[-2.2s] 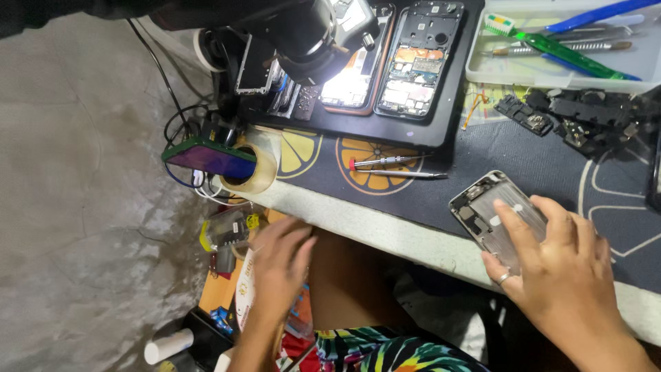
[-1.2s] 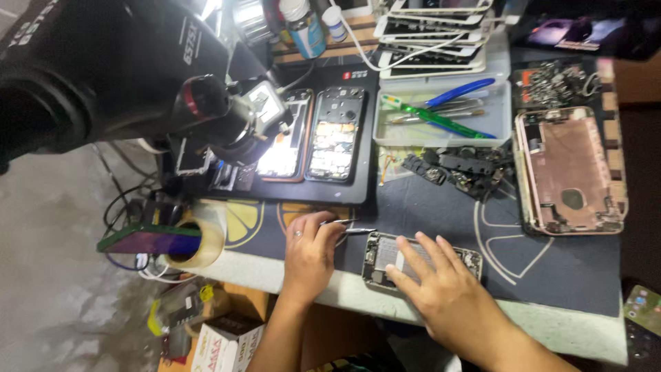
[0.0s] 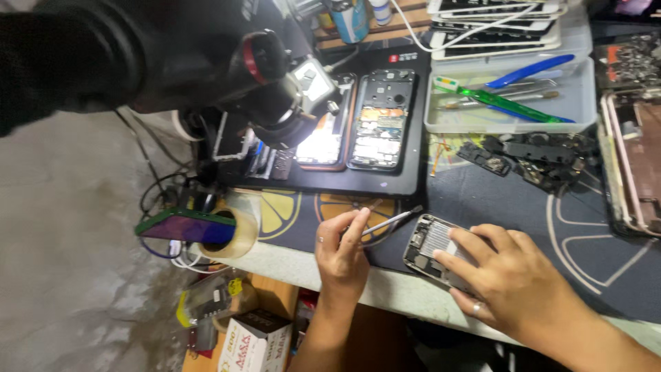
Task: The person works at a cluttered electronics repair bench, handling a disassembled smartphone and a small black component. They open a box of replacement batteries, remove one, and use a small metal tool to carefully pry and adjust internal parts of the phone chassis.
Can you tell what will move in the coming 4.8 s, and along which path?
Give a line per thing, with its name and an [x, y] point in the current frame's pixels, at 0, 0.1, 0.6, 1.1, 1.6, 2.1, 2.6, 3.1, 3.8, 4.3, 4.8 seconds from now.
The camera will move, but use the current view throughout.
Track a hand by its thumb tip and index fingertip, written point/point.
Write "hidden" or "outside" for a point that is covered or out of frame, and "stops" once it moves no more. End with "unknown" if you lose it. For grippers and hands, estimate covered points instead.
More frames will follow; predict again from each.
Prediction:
silver phone chassis: [465, 263] [471, 268] [486, 270] [489, 272] [490, 274] [488, 271] [495, 273] [495, 268] stops
red-capped precision screwdriver: [356, 219] [360, 215] [366, 240] [362, 228] [358, 218] [386, 195] [402, 176] [421, 228] [429, 225] [438, 231] [434, 224]
thin metal pry tool: [388, 222] [392, 227] [396, 234] [379, 224] [364, 225] stops
left hand: [358, 224]/[365, 209] [359, 223]/[365, 208] [389, 240]/[375, 227] [369, 230]/[370, 220] [360, 231]/[348, 195] [381, 214]/[348, 201] [395, 192]/[383, 186] [433, 226]/[417, 207] [448, 218]/[439, 202] [439, 220]/[453, 203] [446, 218]/[448, 202]
right hand: [457, 293]/[439, 256] [457, 294]/[442, 258] [450, 295]/[450, 260] [452, 297]/[451, 268] [454, 296]/[452, 269] [453, 297]/[449, 268] [453, 298]/[430, 247] [455, 292]/[438, 248] stops

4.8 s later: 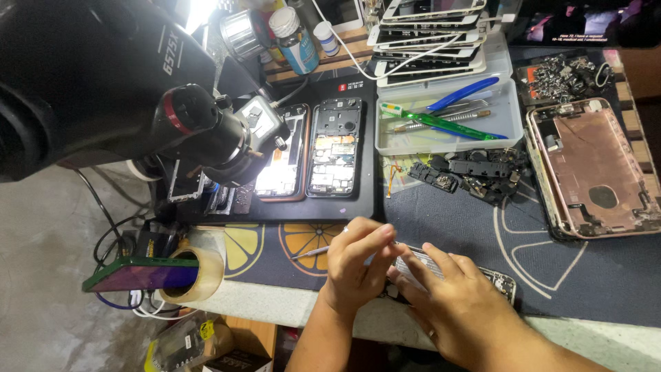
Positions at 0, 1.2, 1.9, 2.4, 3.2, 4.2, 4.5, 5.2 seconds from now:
silver phone chassis: [448, 281] [452, 281] [453, 287] [450, 294] [441, 305] [436, 304] [436, 304] [441, 302]
red-capped precision screwdriver: [388, 244] [389, 240] [401, 240] [386, 236] [365, 245] [349, 248] stops
left hand: [391, 240]/[387, 227] [397, 246]/[386, 229] [395, 245]/[398, 229] [391, 243]/[381, 222] [378, 245]/[347, 232] [361, 248]/[331, 240] [365, 245]/[337, 238] [365, 244]/[337, 239]
right hand: [416, 307]/[394, 269] [421, 314]/[400, 272] [403, 254]/[408, 251] [403, 255]/[402, 248] [406, 260]/[398, 251] [398, 258]/[406, 252] [396, 261]/[402, 253] [485, 185]/[490, 185]

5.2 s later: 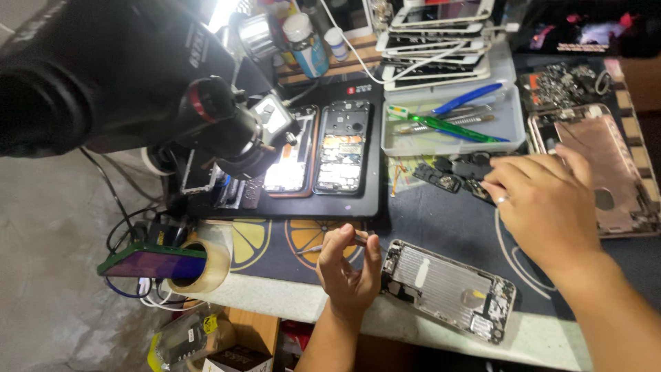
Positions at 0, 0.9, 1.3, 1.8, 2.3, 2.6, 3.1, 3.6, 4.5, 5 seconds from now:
red-capped precision screwdriver: [362, 238] [362, 238] [364, 238] [350, 239] [367, 243] [368, 243] [366, 247] [368, 246] [370, 246] [380, 242]
long black plastic phone component: [481, 169] [443, 204] [444, 205] [440, 210] stops
left hand: [373, 235]/[348, 227] [375, 236]/[349, 228] [378, 234]/[352, 228] [364, 239]/[334, 230] [376, 242]/[353, 237] [379, 243]/[357, 237] [376, 246]/[355, 240] [379, 244]/[360, 238] [379, 246]/[362, 238] [380, 247]/[369, 237]
right hand: [489, 183]/[494, 184] [449, 206]/[452, 205] [435, 202]/[434, 195] [464, 205]/[462, 193] [409, 278]/[399, 251] [409, 277]/[401, 251] unknown

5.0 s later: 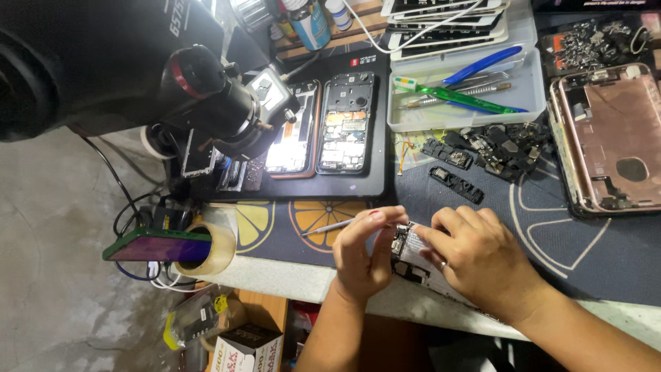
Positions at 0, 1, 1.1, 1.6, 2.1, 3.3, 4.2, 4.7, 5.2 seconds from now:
red-capped precision screwdriver: [390, 221] [385, 221] [385, 223] [383, 223] [385, 220] [367, 229] [362, 232] [384, 227] [384, 228]
left hand: [391, 227]/[378, 217] [395, 221]/[375, 207] [396, 225]/[374, 211] [395, 223]/[373, 212] [392, 220]/[375, 208] [385, 224]/[347, 223] [380, 229]/[340, 228] [396, 223]/[371, 220] [397, 224]/[375, 219]
right hand: [424, 257]/[412, 225] [424, 258]/[411, 228] [423, 258]/[412, 228] [424, 258]/[414, 229] [423, 258]/[414, 229] [420, 250]/[419, 230] [444, 199]/[443, 187] [432, 264]/[415, 234] [448, 262]/[412, 232]

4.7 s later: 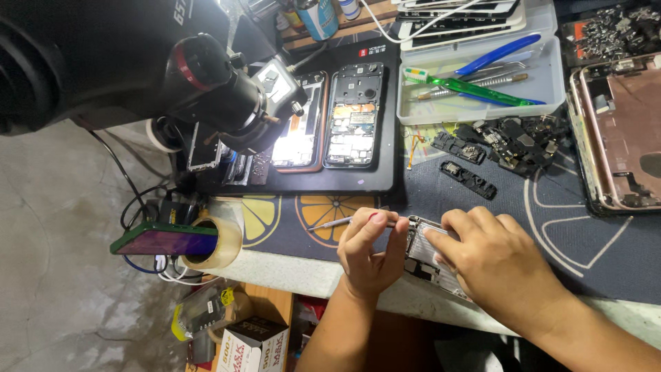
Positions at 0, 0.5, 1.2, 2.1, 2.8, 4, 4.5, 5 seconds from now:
silver phone chassis: [470, 267] [470, 267] [465, 263] [466, 265] [466, 264] [464, 269] [457, 268] [457, 268]
red-capped precision screwdriver: [390, 222] [390, 222] [390, 218] [402, 217] [399, 217] [383, 220] [367, 220] [362, 221]
left hand: [403, 218]/[377, 215] [404, 218]/[381, 213] [407, 215]/[381, 208] [407, 220]/[395, 211] [407, 217]/[392, 203] [401, 223]/[363, 209] [389, 220]/[343, 213] [379, 220]/[343, 213]
right hand: [439, 259]/[421, 229] [455, 258]/[418, 227] [451, 252]/[415, 228] [447, 250]/[416, 228] [451, 250]/[418, 228] [425, 243]/[428, 229] [450, 179]/[453, 174] [423, 234]/[425, 217]

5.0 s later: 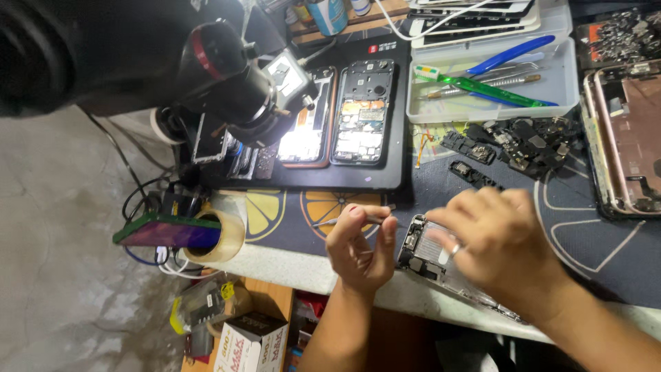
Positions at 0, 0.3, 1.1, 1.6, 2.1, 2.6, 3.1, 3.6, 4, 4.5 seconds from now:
silver phone chassis: [467, 269] [475, 265] [477, 266] [478, 263] [480, 261] [478, 262] [477, 266] stops
red-capped precision screwdriver: [374, 219] [389, 222] [399, 225] [397, 224] [397, 222] [392, 223] [395, 226] [395, 225] [390, 221] [373, 223]
left hand: [391, 219]/[356, 210] [404, 220]/[380, 211] [408, 224]/[391, 217] [394, 224]/[381, 210] [409, 221]/[390, 208] [404, 222]/[385, 213] [411, 223]/[390, 215] [407, 225]/[386, 213] [400, 222]/[379, 211] [393, 225]/[353, 216]
right hand: [434, 234]/[437, 217] [425, 258]/[419, 221] [425, 260]/[419, 224] [425, 258]/[420, 222] [428, 255]/[419, 225] [425, 256]/[420, 221] [424, 259]/[419, 221] stops

